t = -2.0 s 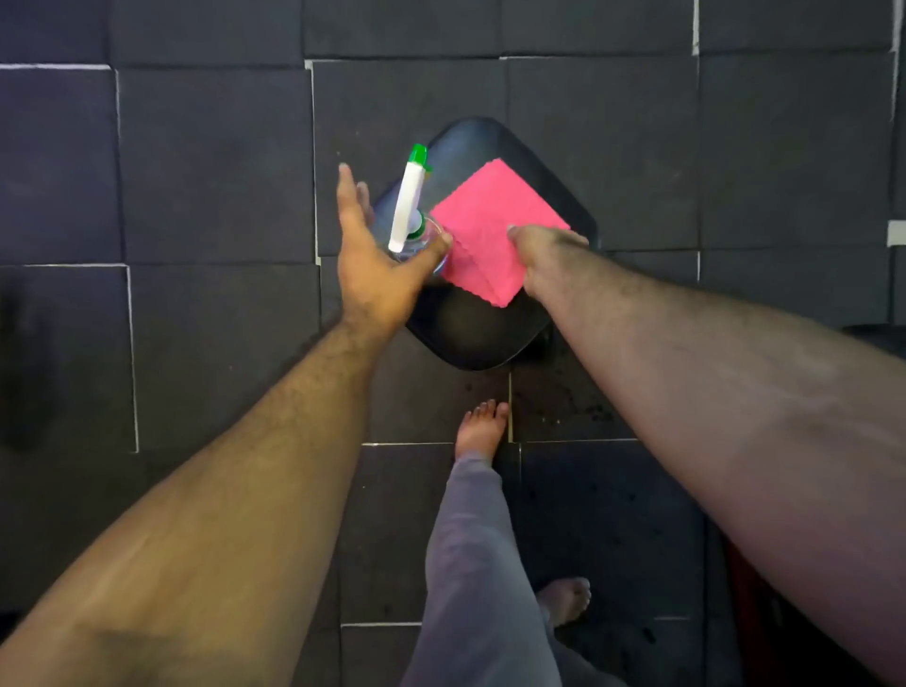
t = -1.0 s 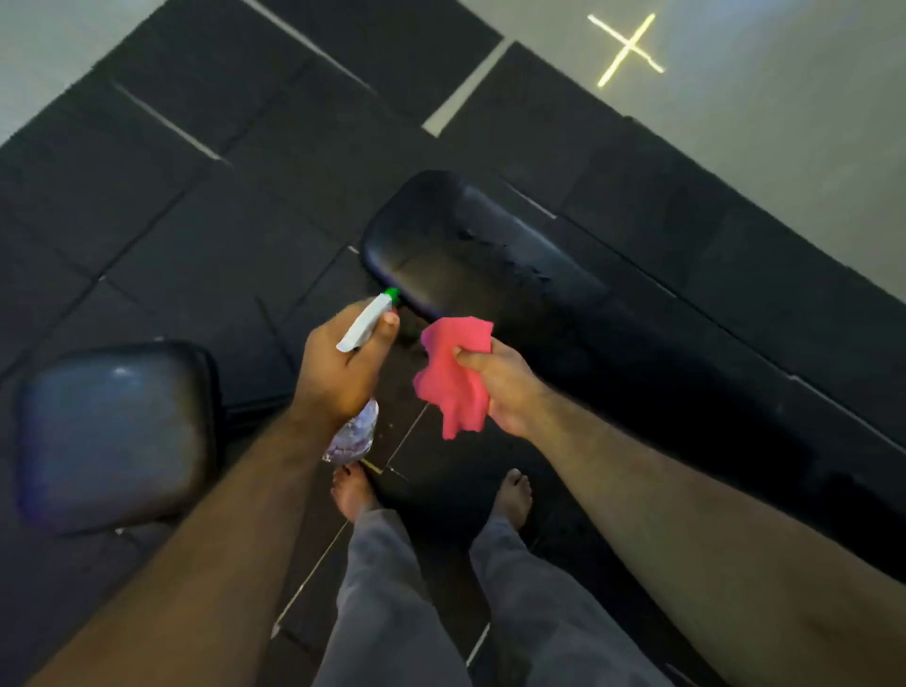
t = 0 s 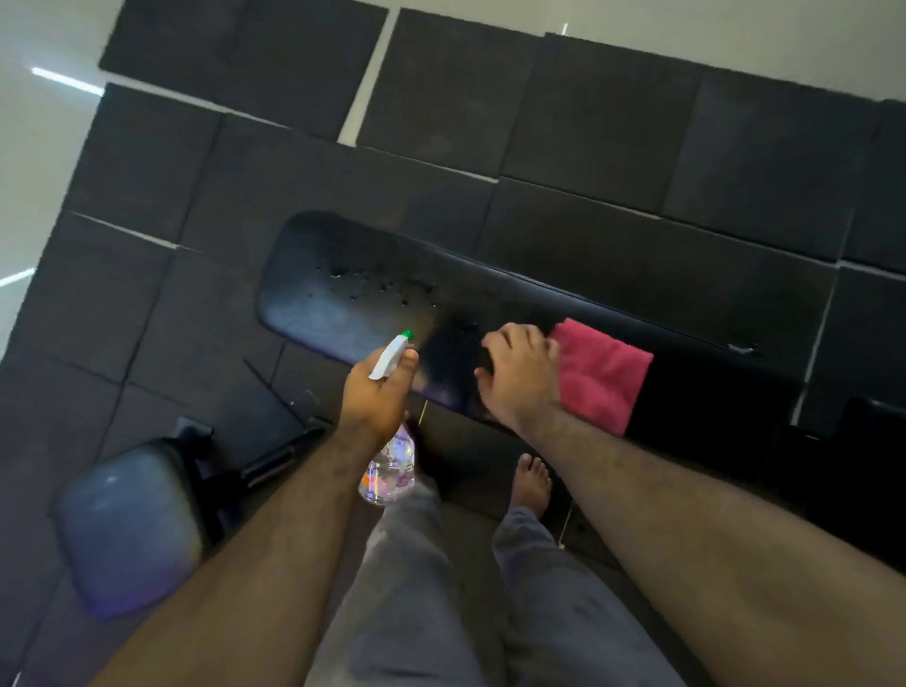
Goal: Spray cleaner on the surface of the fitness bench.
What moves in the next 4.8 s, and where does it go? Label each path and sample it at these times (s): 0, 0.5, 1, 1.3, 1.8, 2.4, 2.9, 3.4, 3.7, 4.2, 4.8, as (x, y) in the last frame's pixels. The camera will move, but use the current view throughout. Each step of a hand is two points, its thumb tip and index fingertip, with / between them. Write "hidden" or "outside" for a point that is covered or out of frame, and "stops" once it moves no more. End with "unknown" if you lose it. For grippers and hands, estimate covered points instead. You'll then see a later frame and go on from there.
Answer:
clear spray bottle with white and green head: (389, 422) (299, 414) (274, 373) (270, 326) (361, 295) (380, 380) (466, 326) (443, 396) (491, 342) (589, 346) (594, 355)
pink towel: (600, 374) (600, 374) (600, 374) (600, 374) (600, 374) (600, 374) (600, 374) (565, 373) (572, 381) (621, 455) (445, 424)
left hand: (411, 352)/(413, 370) (306, 336)/(311, 352) (281, 291)/(286, 318) (282, 243)/(279, 271) (377, 263)/(356, 280) (408, 349)/(387, 365) (493, 310)/(471, 322) (479, 371)/(452, 389) (532, 312)/(518, 330) (629, 371)/(632, 306) (435, 436)/(446, 411)
right hand: (480, 374)/(489, 346) (360, 362)/(351, 307) (356, 359)/(349, 309) (355, 357)/(348, 308) (402, 369)/(407, 321) (439, 399)/(442, 351) (527, 369)/(536, 337) (574, 375)/(613, 381) (587, 384)/(618, 376) (635, 468)/(665, 451) (459, 415)/(470, 403)

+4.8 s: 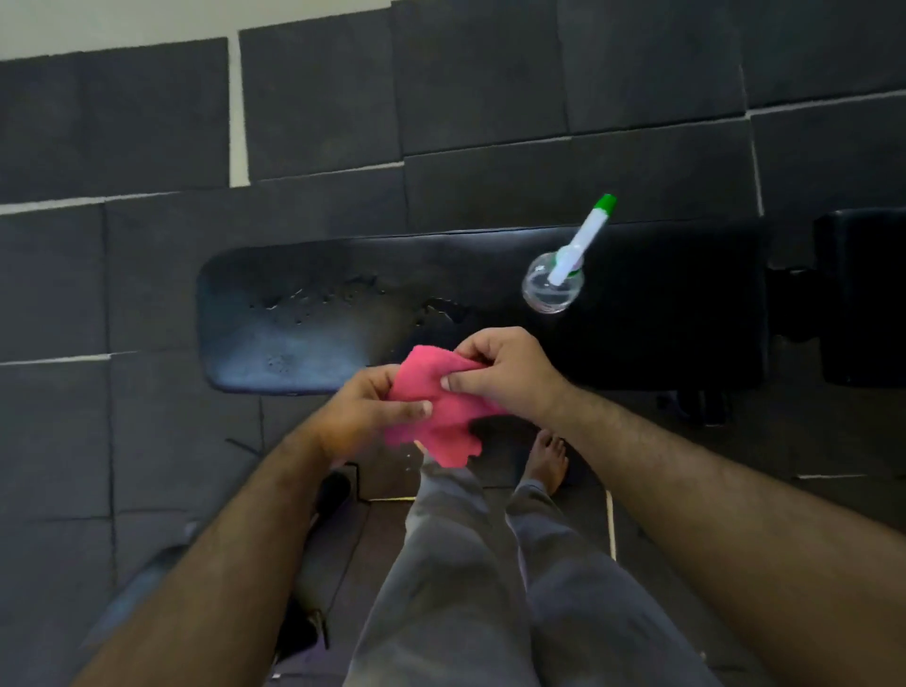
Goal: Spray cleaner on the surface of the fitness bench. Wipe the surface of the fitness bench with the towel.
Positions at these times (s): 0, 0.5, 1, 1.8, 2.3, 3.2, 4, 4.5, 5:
clear spray bottle with white and green head: (565, 263) (565, 263) (565, 263) (565, 263) (565, 263) (565, 263) (565, 263) (565, 263) (576, 366)
pink towel: (439, 402) (134, 352) (231, 339) (241, 323) (299, 327) (372, 277) (426, 260) (390, 322) (415, 322)
left hand: (432, 417)/(435, 389) (161, 368)/(141, 364) (300, 338)/(245, 307) (295, 337)/(269, 288) (345, 364)/(336, 306) (418, 285)/(393, 232) (480, 270)/(468, 224) (427, 351)/(435, 290) (516, 305)/(516, 261)
right hand: (448, 385)/(454, 369) (332, 328)/(334, 296) (341, 321)/(343, 280) (368, 317)/(387, 274) (431, 342)/(453, 298) (482, 364)/(514, 327) (501, 353)/(531, 324) (506, 264)/(593, 249) (565, 341)/(575, 308)

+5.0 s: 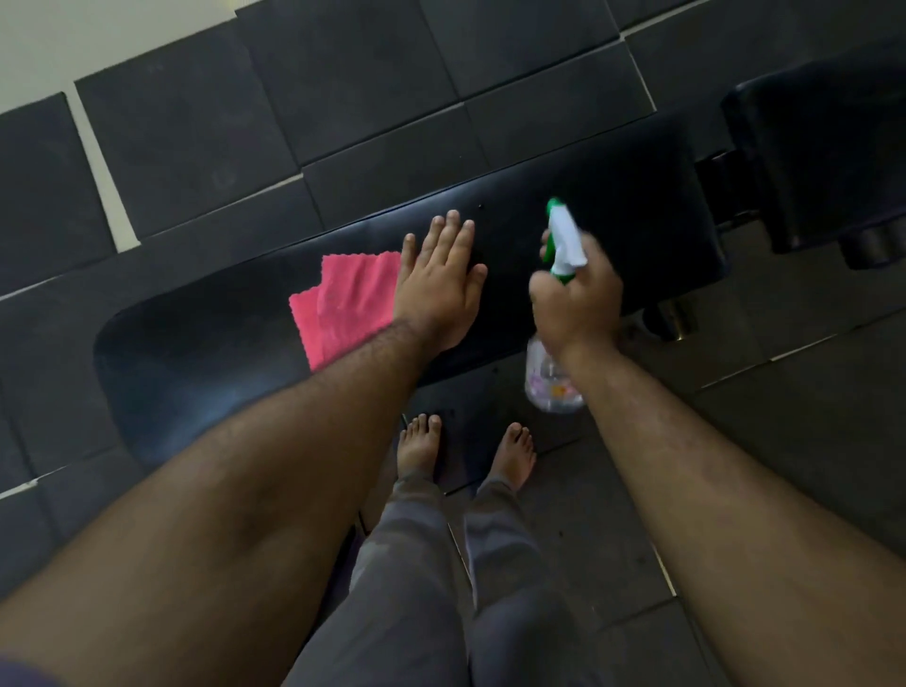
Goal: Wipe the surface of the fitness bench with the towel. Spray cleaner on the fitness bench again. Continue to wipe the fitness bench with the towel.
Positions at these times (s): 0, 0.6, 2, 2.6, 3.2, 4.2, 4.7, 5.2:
clear spray bottle with white and green head: (558, 312) (590, 395) (626, 293) (605, 276) (327, 207) (214, 299) stops
pink towel: (348, 306) (348, 306) (348, 306) (348, 306) (348, 306) (535, 271) (599, 267) (624, 168)
left hand: (477, 265)/(462, 221) (500, 286)/(470, 229) (506, 290)/(471, 229) (509, 289)/(464, 224) (383, 291)/(332, 258) (446, 288)/(403, 236) (470, 280)/(431, 231) (471, 283)/(433, 230)
right hand: (542, 284)/(541, 247) (564, 325)/(574, 351) (580, 205)/(590, 241) (547, 192)/(555, 231) (388, 198)/(398, 234) (512, 288)/(555, 244) (562, 281)/(609, 252) (585, 177)/(622, 144)

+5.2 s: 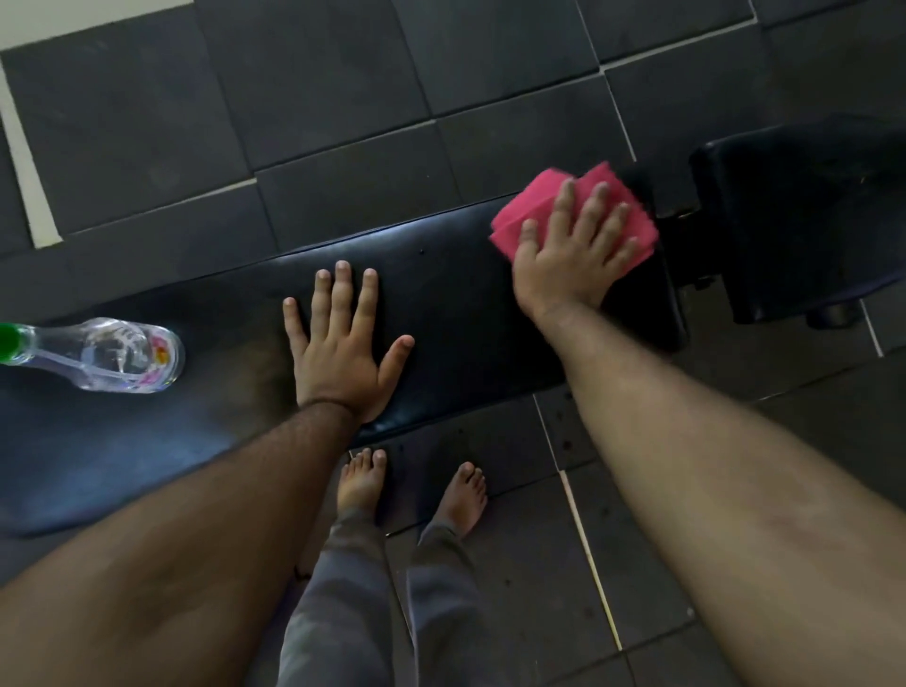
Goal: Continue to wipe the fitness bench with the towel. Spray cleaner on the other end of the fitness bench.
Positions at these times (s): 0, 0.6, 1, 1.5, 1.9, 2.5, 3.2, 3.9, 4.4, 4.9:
clear spray bottle with white and green head: (71, 351) (71, 351) (71, 351) (71, 351) (71, 351) (71, 351) (187, 324) (689, 232) (703, 220) (752, 272)
pink towel: (573, 224) (504, 224) (619, 264) (496, 318) (558, 237) (470, 306) (463, 330) stops
left hand: (401, 334)/(361, 272) (394, 330)/(361, 269) (405, 337)/(360, 272) (411, 339)/(362, 272) (410, 339)/(363, 272) (184, 362)/(143, 380) (183, 310)/(168, 245) (809, 173)/(761, 192) (816, 182)/(777, 191) (869, 244)/(811, 259)
right hand: (534, 227)/(576, 194) (466, 228)/(500, 188) (601, 271)/(641, 236) (470, 345)/(484, 293) (526, 228)/(565, 201) (399, 348)/(439, 298) (379, 350)/(412, 297) (774, 294)/(808, 263) (793, 289)/(805, 265) (795, 330)/(809, 287)

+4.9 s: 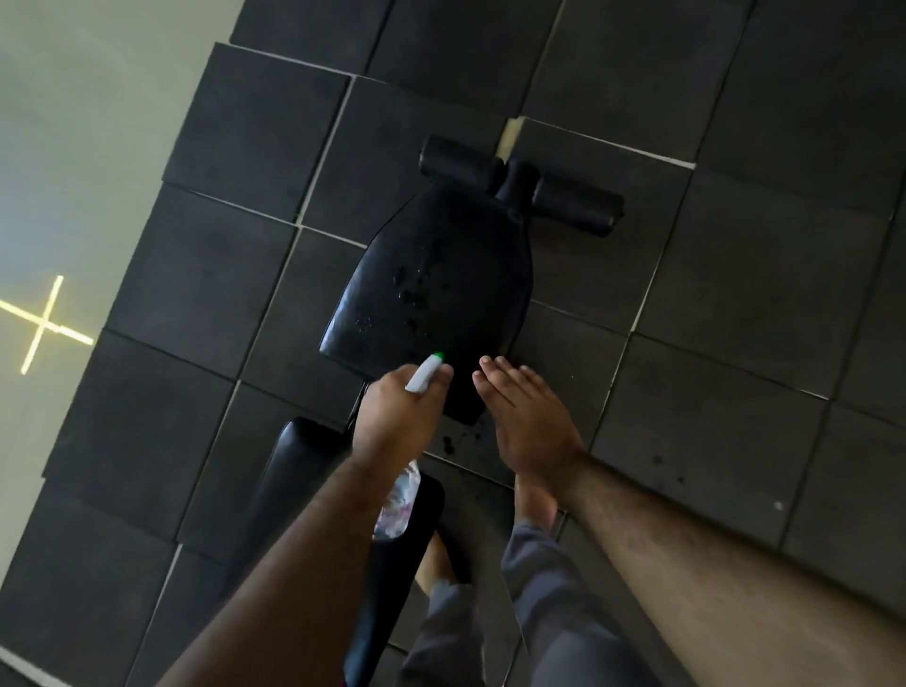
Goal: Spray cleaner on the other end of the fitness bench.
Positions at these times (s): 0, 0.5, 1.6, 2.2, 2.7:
clear spray bottle with white and green head: (406, 453) (405, 354) (326, 380) outside outside
left hand: (448, 363)/(435, 396) (467, 263)/(441, 304) (356, 283)/(359, 313) outside outside
right hand: (501, 412)/(480, 371) (495, 368)/(489, 325) (490, 347)/(490, 305) (261, 642)/(250, 566) outside/(252, 634)

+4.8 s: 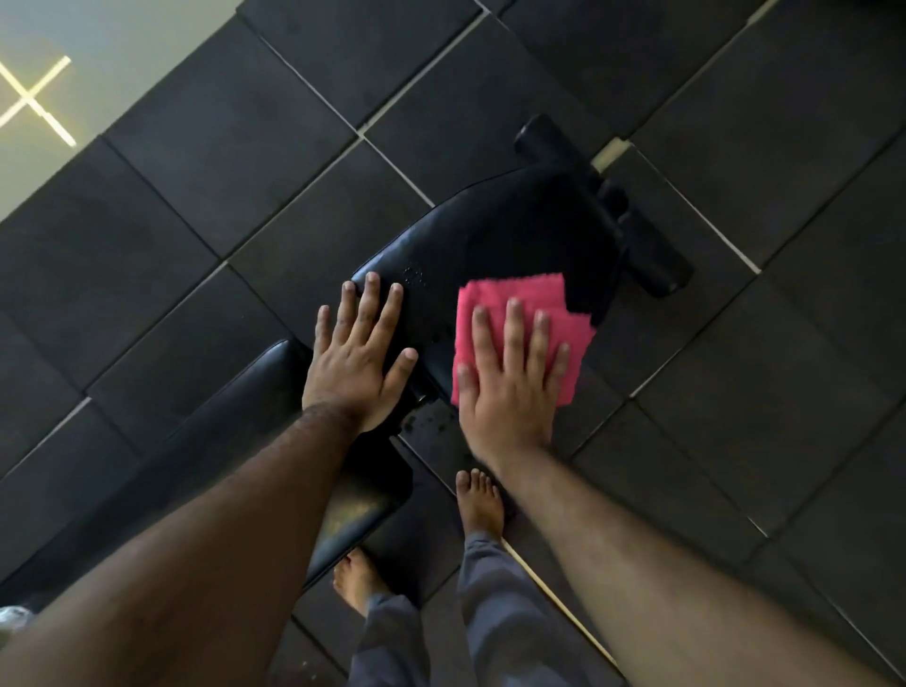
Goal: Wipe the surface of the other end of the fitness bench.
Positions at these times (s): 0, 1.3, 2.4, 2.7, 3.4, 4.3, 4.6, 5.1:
clear spray bottle with white and green head: (11, 620) (11, 620) (11, 620) (11, 620) (11, 620) (11, 620) (11, 620) (27, 578)
pink towel: (518, 340) (559, 241) (498, 267) (423, 292) (465, 304) (319, 399) (174, 525) outside
left hand: (408, 346)/(391, 286) (412, 346)/(390, 285) (392, 366)/(380, 281) (375, 358)/(329, 266) (381, 364)/(336, 266) (244, 418)/(248, 386) outside/(7, 662) outside
right hand: (469, 362)/(492, 312) (505, 241)/(536, 199) (441, 276)/(460, 223) (380, 338)/(373, 283) (404, 360)/(423, 286) (306, 416)/(335, 398) (130, 483)/(152, 511) outside

